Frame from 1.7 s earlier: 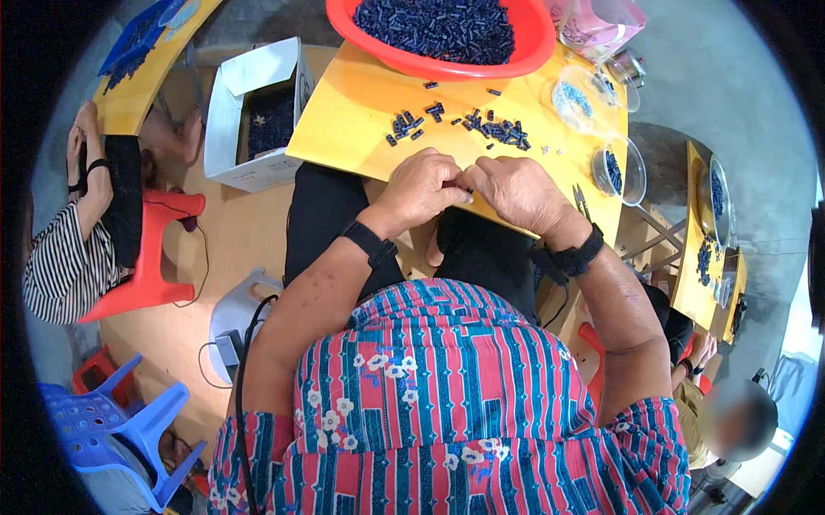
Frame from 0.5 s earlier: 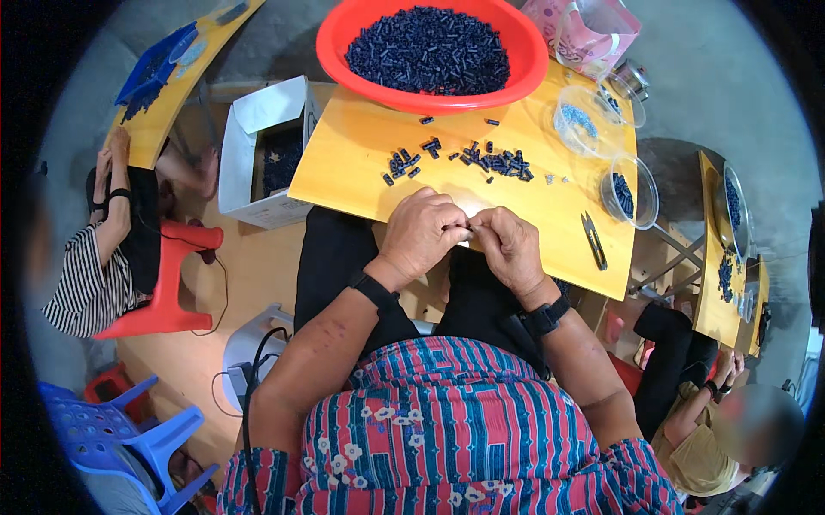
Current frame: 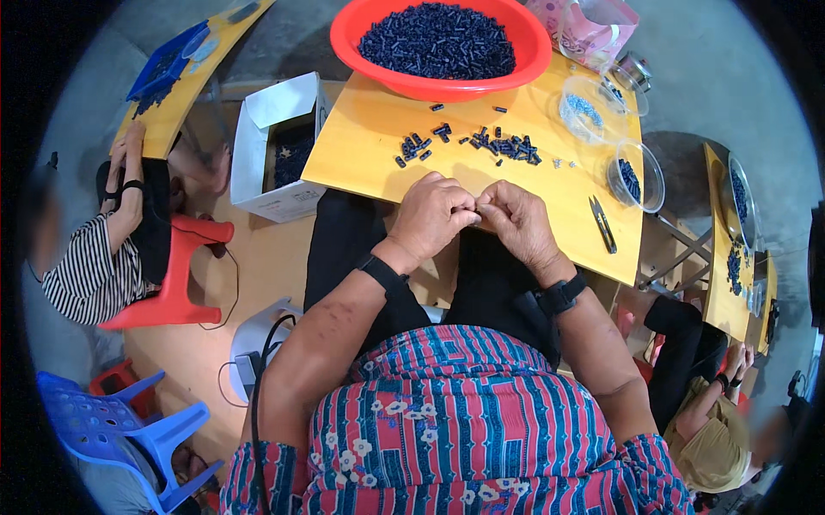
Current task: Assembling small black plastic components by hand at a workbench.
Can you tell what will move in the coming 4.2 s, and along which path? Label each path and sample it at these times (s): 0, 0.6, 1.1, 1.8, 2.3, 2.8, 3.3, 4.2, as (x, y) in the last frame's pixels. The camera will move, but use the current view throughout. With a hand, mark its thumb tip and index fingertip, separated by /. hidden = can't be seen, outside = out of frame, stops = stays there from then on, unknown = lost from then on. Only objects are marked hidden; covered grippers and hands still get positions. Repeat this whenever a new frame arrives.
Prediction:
small dark cylindrical plastic part: (474, 210) (478, 300) (446, 336) (437, 329) (452, 325) (448, 331) (440, 330) (454, 309)
left hand: (475, 219)/(464, 213) (478, 316)/(470, 308) (449, 347)/(446, 339) (438, 340)/(437, 334) (450, 336)/(449, 326) (446, 336)/(451, 327) (435, 329)/(442, 320) (452, 319)/(458, 309)
right hand: (482, 208)/(485, 206) (488, 303)/(488, 302) (454, 338)/(459, 333) (446, 329)/(440, 321) (458, 322)/(453, 317) (459, 330)/(455, 325) (448, 340)/(437, 329) (498, 286)/(488, 274)

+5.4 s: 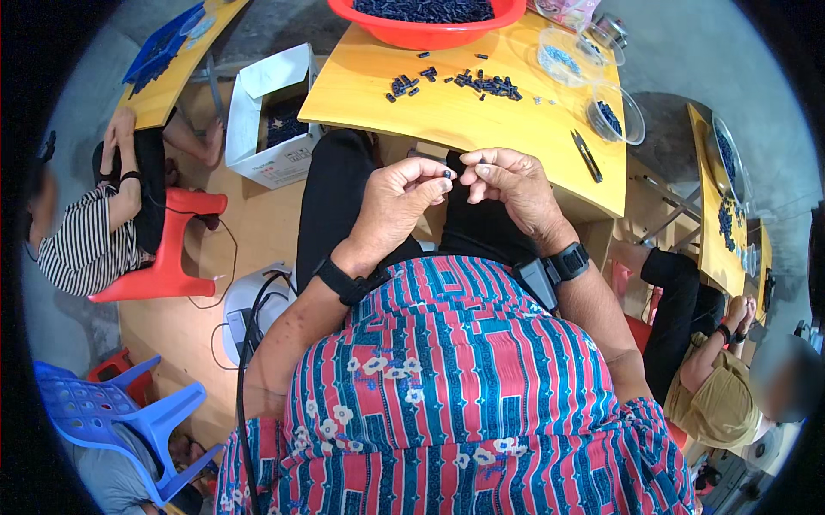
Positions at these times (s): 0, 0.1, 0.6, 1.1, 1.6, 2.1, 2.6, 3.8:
small dark cylindrical plastic part: (447, 174) (446, 175) (443, 174) (454, 183) (483, 160) (455, 170) (451, 174) (453, 182)
left hand: (446, 182)/(449, 177) (444, 183)/(447, 178) (440, 184)/(445, 176) (452, 190)/(453, 181) (478, 171)/(483, 163) (451, 180)/(455, 173) (450, 182)/(456, 177) (447, 191)/(453, 186)
right hand: (480, 164)/(465, 159) (476, 166)/(461, 160) (465, 168)/(449, 153) (464, 169)/(452, 158) (489, 146)/(478, 150) (461, 157)/(454, 160) (461, 160)/(446, 159) (463, 167)/(448, 168)

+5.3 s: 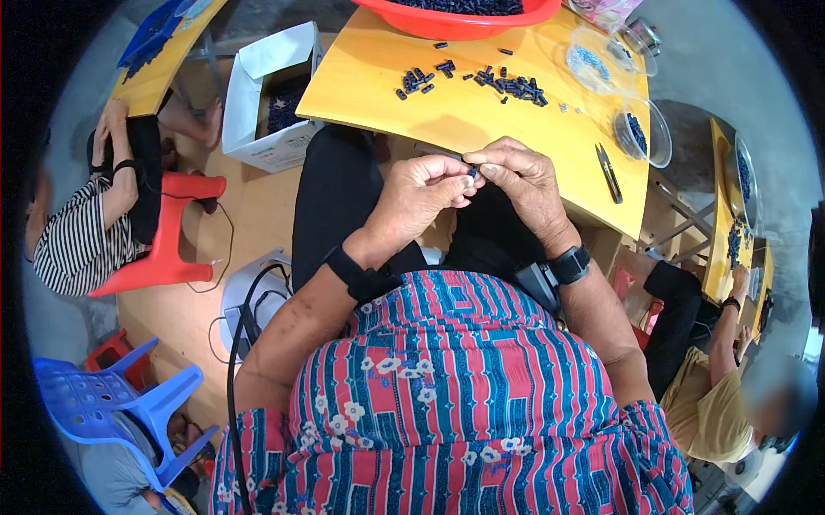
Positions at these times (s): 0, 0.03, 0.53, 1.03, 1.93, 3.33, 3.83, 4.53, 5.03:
small dark cylindrical plastic part: (473, 173) (474, 171) (482, 172) (478, 168) (480, 90) (467, 56) (470, 79) (460, 80) (457, 77)
left hand: (467, 178)/(475, 176) (467, 176)/(476, 174) (477, 179)/(482, 176) (474, 176)/(481, 173) (474, 96)/(473, 90) (467, 62)/(460, 58) (461, 81)/(457, 77) (457, 83)/(450, 79) (453, 80)/(447, 77)
right hand: (483, 170)/(468, 159) (483, 169)/(469, 157) (487, 165)/(476, 162) (484, 165)/(471, 156) (499, 82)/(489, 78) (470, 55)/(475, 55) (474, 69)/(471, 72) (466, 74)/(464, 77) (461, 73)/(460, 76)

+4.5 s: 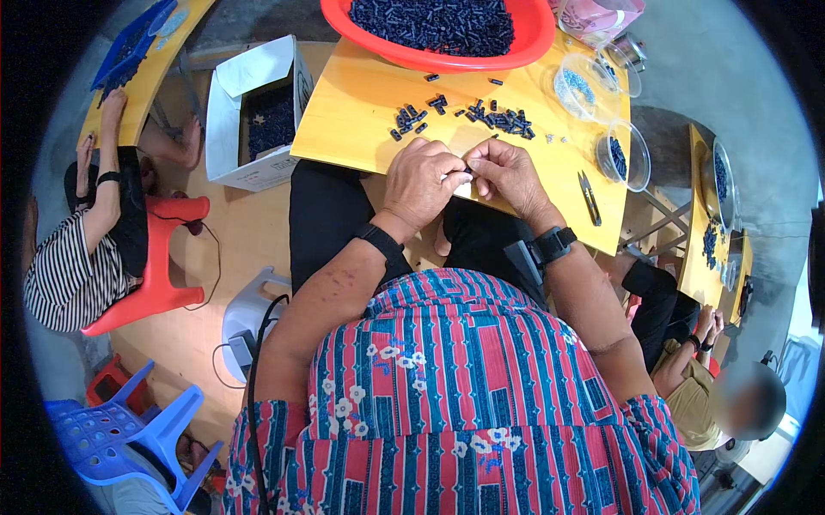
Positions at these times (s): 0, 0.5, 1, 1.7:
small dark cylindrical plastic part: (467, 170) (464, 168) (466, 161) (512, 176)
left hand: (464, 176)/(457, 171) (461, 175)/(455, 170) (463, 166)/(456, 163) (515, 182)/(503, 177)
right hand: (472, 162)/(469, 164) (467, 163)/(466, 166) (468, 160)/(478, 160) (519, 175)/(511, 169)

